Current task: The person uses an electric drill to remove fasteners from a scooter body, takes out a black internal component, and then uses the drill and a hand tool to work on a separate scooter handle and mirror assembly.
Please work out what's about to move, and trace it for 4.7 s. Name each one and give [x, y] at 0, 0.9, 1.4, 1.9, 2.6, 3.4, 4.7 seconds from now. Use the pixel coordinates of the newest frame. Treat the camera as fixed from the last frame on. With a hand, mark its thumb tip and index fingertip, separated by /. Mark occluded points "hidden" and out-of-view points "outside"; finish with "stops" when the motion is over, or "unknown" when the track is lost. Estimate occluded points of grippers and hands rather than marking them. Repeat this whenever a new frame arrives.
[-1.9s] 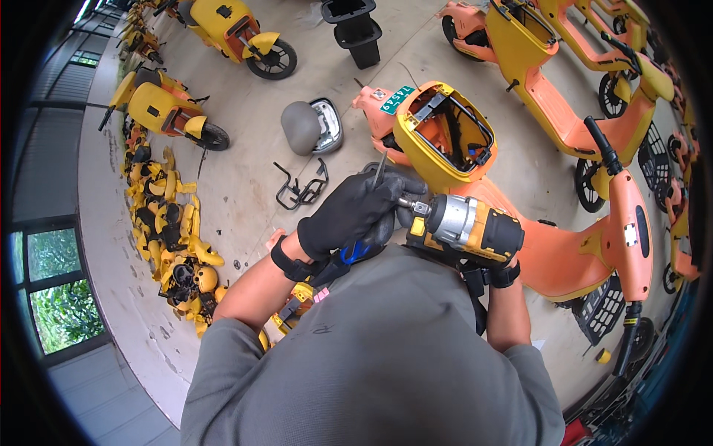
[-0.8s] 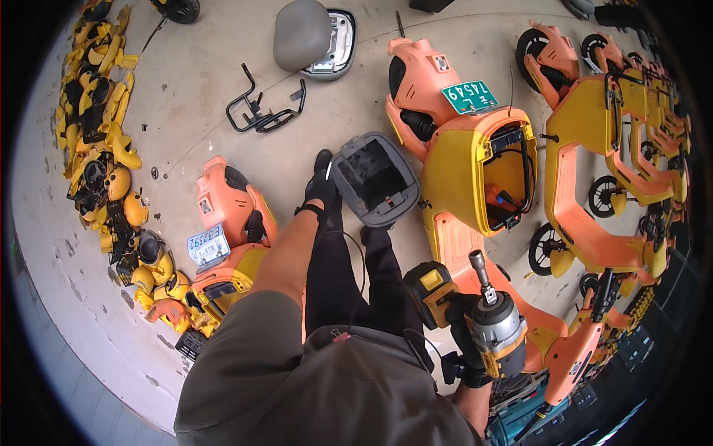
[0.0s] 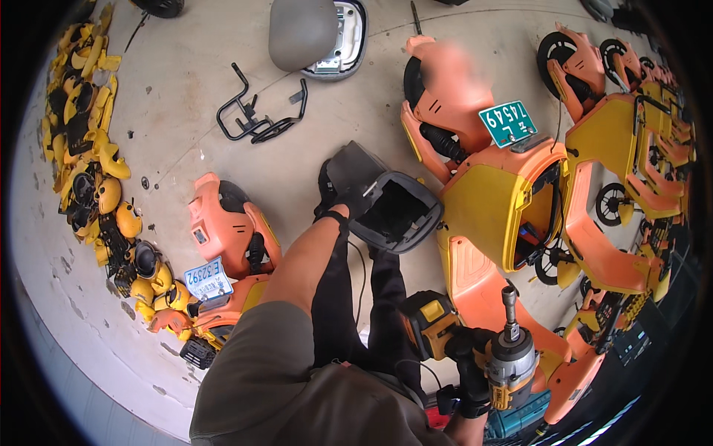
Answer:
yellow cordless impact wrench: [507, 362] [597, 393] [630, 208] [570, 83] [538, 75] [517, 49] hidden
black plastic under-seat bin: [384, 203] [218, 155] outside outside outside stops
thin metal tweezers: [369, 190] [173, 178] [159, 12] outside outside [380, 1] hidden
left hand: [372, 202]/[368, 192] [198, 180]/[198, 189] [188, 5]/[183, 20] outside outside [380, 7]/[377, 2] unknown
right hand: [461, 345]/[467, 330] [560, 389]/[591, 354] [584, 174]/[590, 146] [518, 60]/[516, 60] [493, 61]/[493, 65] [470, 46]/[472, 51] unknown

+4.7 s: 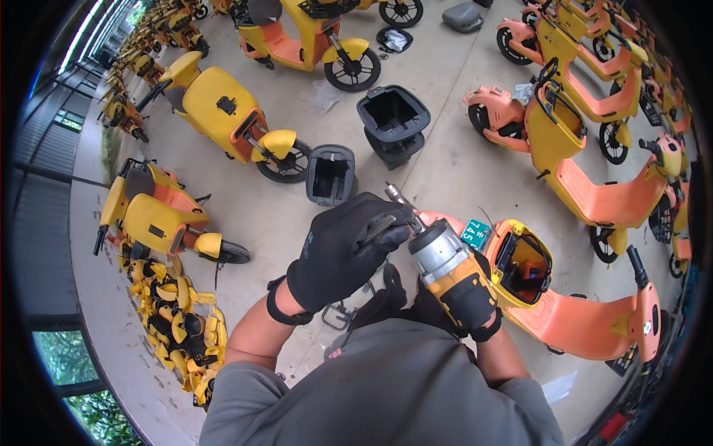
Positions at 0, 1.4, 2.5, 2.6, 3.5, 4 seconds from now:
yellow cordless impact wrench: [455, 275] [482, 326] [482, 306] stops
thin metal tweezers: [377, 231] [442, 318] [440, 311] [439, 311] [439, 309] [431, 314]
left hand: [404, 239]/[406, 218] [425, 320]/[451, 300] [445, 316]/[445, 300] [444, 316]/[444, 300] [438, 311]/[445, 296] [431, 317]/[439, 303]
right hand: [436, 243]/[430, 237] [473, 323]/[475, 292] [466, 307]/[452, 291] [466, 306]/[452, 290] [462, 295]/[447, 287] [462, 307]/[450, 296]

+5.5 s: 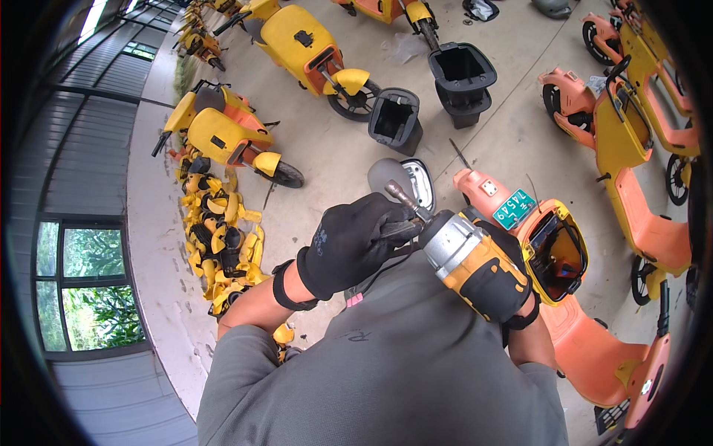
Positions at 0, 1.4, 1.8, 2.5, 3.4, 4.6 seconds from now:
yellow cordless impact wrench: [478, 265] [466, 276] [467, 277] [470, 276] [480, 269] [488, 269]
thin metal tweezers: [399, 229] [382, 217] [383, 216] [387, 217] [401, 204] [411, 202]
left hand: [410, 233]/[405, 216] [417, 232]/[409, 231] [415, 237]/[413, 241] [419, 234]/[421, 239] [430, 228]/[430, 235] [435, 227]/[437, 236]
right hand: [459, 268]/[457, 240] [460, 277]/[460, 241] [459, 274]/[461, 237] [463, 276]/[467, 235] [464, 271]/[467, 239] [470, 265]/[472, 245]

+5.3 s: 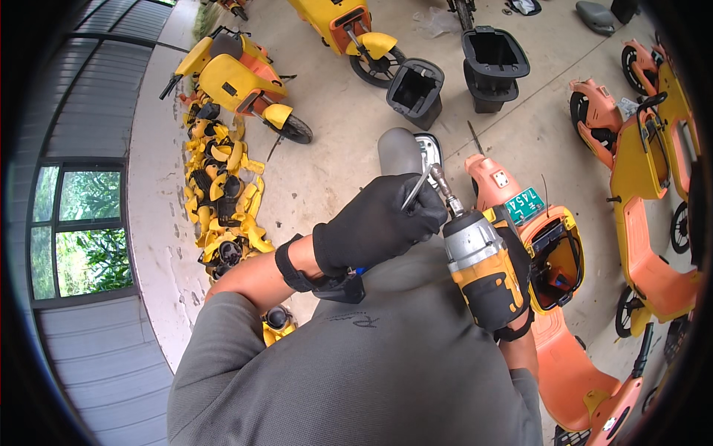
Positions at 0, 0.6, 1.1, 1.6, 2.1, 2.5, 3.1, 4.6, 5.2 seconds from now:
yellow cordless impact wrench: [482, 268] [484, 267] [483, 269] [484, 271] [485, 272] [485, 272] [486, 271] [488, 266] [502, 265]
thin metal tweezers: [416, 190] [424, 205] [420, 203] [422, 206] [424, 211] [422, 204] [421, 198] [440, 231] [390, 184]
left hand: [436, 225]/[433, 218] [439, 221]/[433, 213] [440, 225]/[432, 219] [441, 227]/[438, 219] [442, 230]/[438, 220] [446, 231]/[443, 222] [441, 230]/[442, 220] [436, 231]/[445, 211] [407, 198]/[409, 201]
right hand: [483, 252]/[466, 237] [490, 246]/[467, 235] [492, 243]/[463, 238] [503, 242]/[474, 235] [495, 251]/[469, 238] [512, 240]/[475, 234] [502, 239]/[468, 237] [502, 232]/[471, 229] [474, 255]/[469, 230]

